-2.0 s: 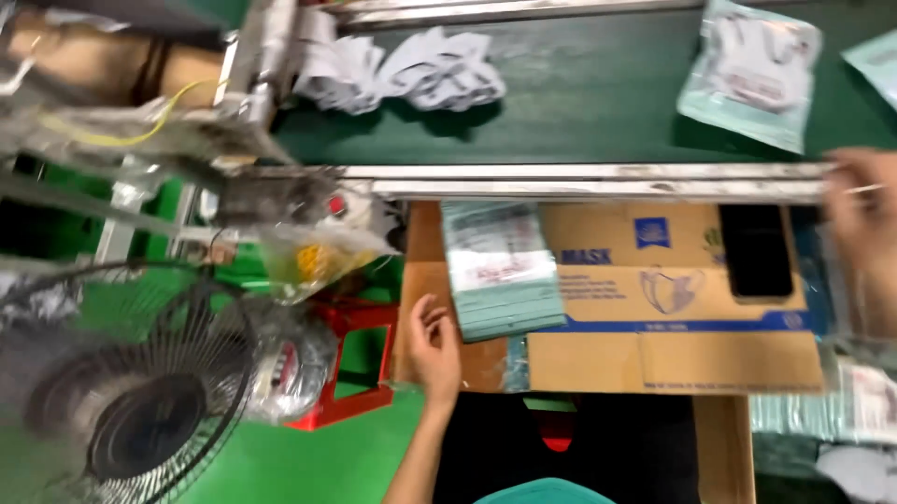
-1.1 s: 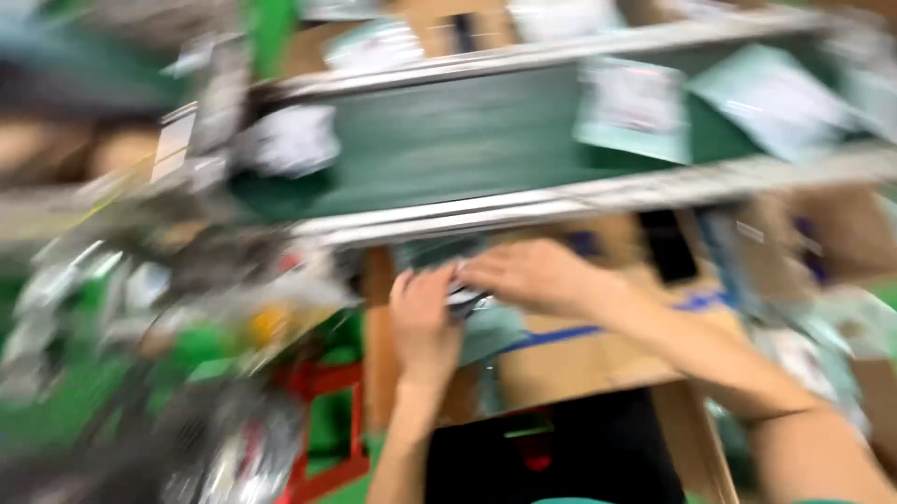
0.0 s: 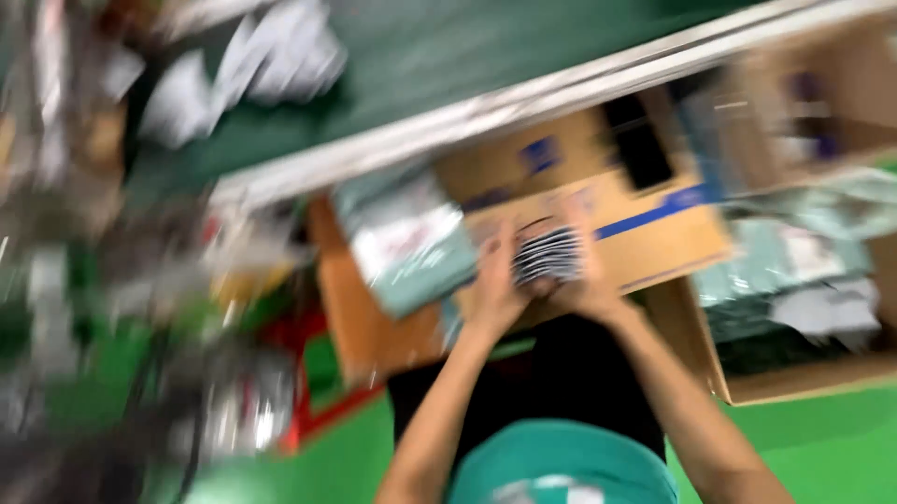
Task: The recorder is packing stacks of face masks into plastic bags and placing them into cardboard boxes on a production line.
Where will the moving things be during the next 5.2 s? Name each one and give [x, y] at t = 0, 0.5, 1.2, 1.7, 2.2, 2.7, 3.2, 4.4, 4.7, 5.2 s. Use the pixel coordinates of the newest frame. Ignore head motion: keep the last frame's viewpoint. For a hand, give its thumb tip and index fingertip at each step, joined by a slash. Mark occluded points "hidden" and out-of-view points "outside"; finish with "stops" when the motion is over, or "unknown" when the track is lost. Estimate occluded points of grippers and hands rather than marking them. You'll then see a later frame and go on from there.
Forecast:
stack of grey face masks: [547, 256] [559, 223] [544, 244] [592, 233] [542, 260] [489, 288] [466, 279] [527, 317] [508, 317] [474, 326]
teal and clear plastic bag: hidden [332, 257] [376, 230] [418, 230] [403, 246] [397, 246] [419, 238] [508, 283] [489, 286] [466, 305]
left hand: [539, 270]/[512, 216] [419, 299]/[415, 290] [386, 278]/[376, 252] [447, 280]/[445, 277] [446, 272]/[442, 262] [443, 284]/[438, 269] [457, 288]/[447, 273] unknown
right hand: [538, 281]/[570, 204] [579, 221]/[574, 212] [563, 232]/[551, 218] [597, 228]/[595, 236] unknown

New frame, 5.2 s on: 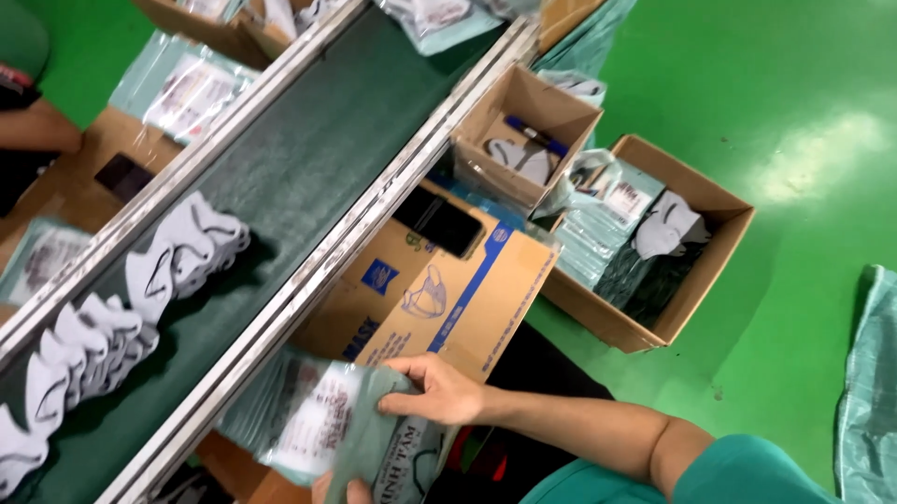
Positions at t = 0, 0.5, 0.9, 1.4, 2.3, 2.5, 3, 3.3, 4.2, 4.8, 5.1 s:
stack of grey face masks: [406, 455] [399, 453] hidden hidden [401, 177] [366, 191] [263, 233] [263, 233] hidden hidden hidden
teal and clear plastic bag: [390, 441] [392, 434] [366, 456] [380, 451] [402, 177] [372, 189] [286, 226] [286, 226] hidden hidden hidden
stack of grey face masks: hidden hidden hidden hidden [171, 283] [175, 265] [341, 305] [383, 364] [398, 360] [362, 427] [383, 425]
teal and clear plastic bag: hidden hidden hidden hidden hidden hidden [320, 417] [320, 417] [320, 417] [299, 425] [293, 430]
left hand: [350, 484]/[352, 477] [374, 450]/[366, 447] [368, 457]/[351, 452] [368, 454]/[358, 456] [246, 334]/[207, 317] [220, 282]/[184, 241] [383, 315]/[376, 289] [416, 394]/[332, 357] [398, 404]/[359, 391] [343, 431]/[337, 424] [338, 435]/[330, 435]
right hand: [384, 411]/[372, 404] [405, 425]/[395, 419] [391, 428]/[370, 415] [388, 438]/[382, 431] [483, 203]/[476, 212] [490, 200]/[482, 200] [412, 312]/[370, 263] [422, 357]/[392, 330] [434, 341]/[420, 320] [376, 394]/[366, 378] [389, 401]/[390, 386]

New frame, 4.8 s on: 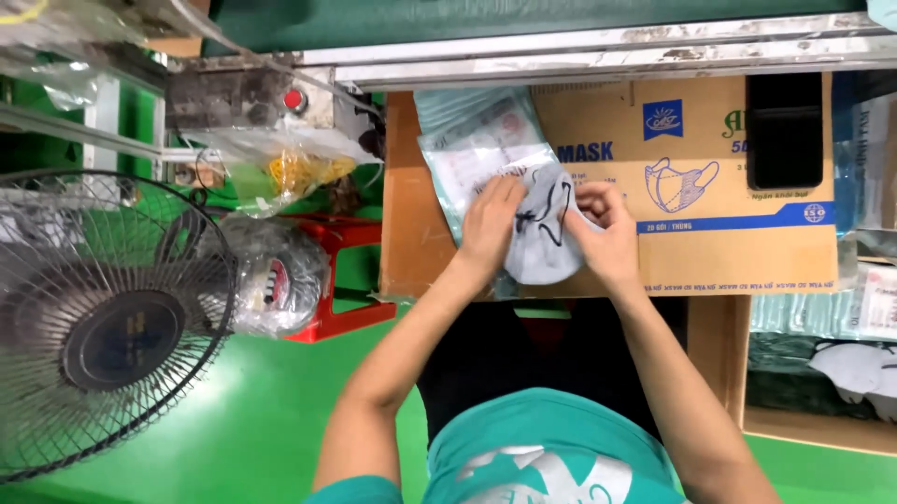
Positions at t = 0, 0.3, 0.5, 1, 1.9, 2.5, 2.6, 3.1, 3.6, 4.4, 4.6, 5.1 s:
stack of grey face masks: [544, 228] [563, 246] [579, 228] [553, 219] [583, 266] [589, 276] [594, 274] [590, 278] outside hidden hidden hidden
teal and clear plastic bag: [488, 168] [503, 169] [539, 157] [483, 154] [592, 246] [598, 258] [603, 257] [591, 265] outside hidden hidden hidden
stack of grey face masks: hidden hidden hidden hidden hidden hidden hidden hidden outside [619, 222] [626, 240] [648, 225]
left hand: [518, 211]/[522, 201] [534, 215]/[533, 208] [564, 241]/[558, 234] [536, 219]/[527, 201] [539, 246]/[543, 233] [557, 252]/[556, 248] [559, 254]/[557, 249] [576, 269]/[575, 259] outside [600, 277]/[563, 158] [617, 283]/[588, 180] [534, 240]/[535, 221]
right hand: [566, 215]/[571, 195] [569, 232]/[582, 222] [592, 219]/[607, 203] [588, 240]/[585, 220] [653, 240]/[669, 212] [643, 246]/[644, 242] [638, 249]/[639, 246] [599, 270]/[598, 259] unknown

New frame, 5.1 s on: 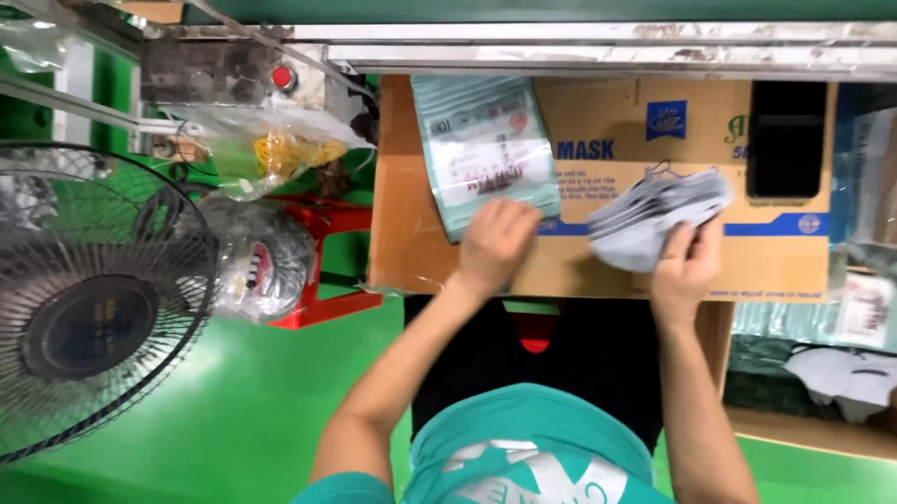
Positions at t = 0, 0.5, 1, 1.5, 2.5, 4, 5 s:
stack of grey face masks: [656, 217] [554, 242] [586, 212] [575, 183] [611, 282] hidden hidden
teal and clear plastic bag: [491, 165] [510, 162] [568, 165] [587, 164] [663, 265] hidden hidden
stack of grey face masks: hidden hidden hidden hidden hidden [668, 208] [649, 205]
left hand: [536, 229]/[539, 209] [518, 215]/[526, 202] [541, 231]/[508, 198] [585, 259]/[582, 247] [560, 242]/[556, 235] [611, 226]/[645, 177] [510, 213]/[513, 198]
right hand: [676, 219]/[687, 194] [573, 221]/[574, 203] [616, 212]/[629, 215] [607, 230]/[603, 228] [687, 225]/[689, 221] [656, 219]/[693, 152] [666, 204]/[662, 191]

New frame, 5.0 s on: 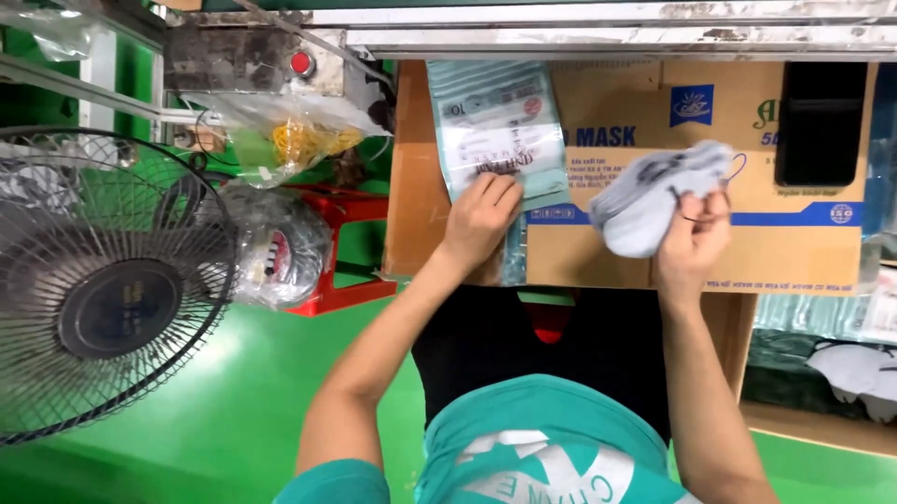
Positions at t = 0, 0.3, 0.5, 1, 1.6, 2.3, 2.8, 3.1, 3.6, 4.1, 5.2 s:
stack of grey face masks: [659, 199] [561, 225] [573, 240] [587, 207] [587, 185] [615, 281] [613, 270] [613, 270] hidden hidden hidden
teal and clear plastic bag: [502, 144] [504, 158] [523, 156] [564, 149] [597, 181] [632, 260] [629, 249] [622, 249] hidden hidden hidden
flat stack of empty teal bags: [498, 136] [498, 136] [498, 136] [498, 136] [498, 136] [498, 136] [498, 136] [498, 136] [497, 153] [493, 150] [498, 163]
left hand: [519, 206]/[521, 190] [525, 204]/[532, 191] [543, 204]/[544, 194] [569, 223]/[541, 188] [627, 318]/[625, 307] [572, 236]/[574, 230] [582, 241]/[576, 235] [601, 252]/[594, 244] [468, 188]/[433, 154] [447, 190]/[427, 163] [470, 198]/[441, 166]
right hand: [677, 198]/[673, 185] [573, 206]/[585, 185] [583, 219]/[592, 213] [614, 214]/[626, 194] [629, 235]/[630, 210] [702, 229]/[707, 224] [663, 241]/[660, 234] [637, 250]/[634, 239] [855, 178]/[833, 153] [514, 227]/[556, 166] [538, 206]/[569, 152]

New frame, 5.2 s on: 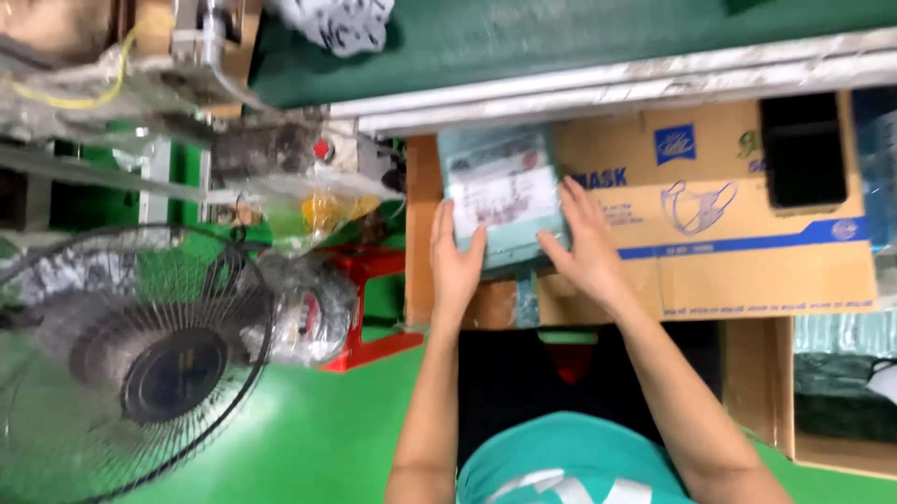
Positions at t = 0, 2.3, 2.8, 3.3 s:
flat stack of empty teal bags: [502, 196] [502, 180] [515, 217] [511, 213]
bundle of empty teal bags: hidden outside outside [684, 188]
right hand: [543, 231]/[568, 178] outside outside [814, 159]/[772, 128]

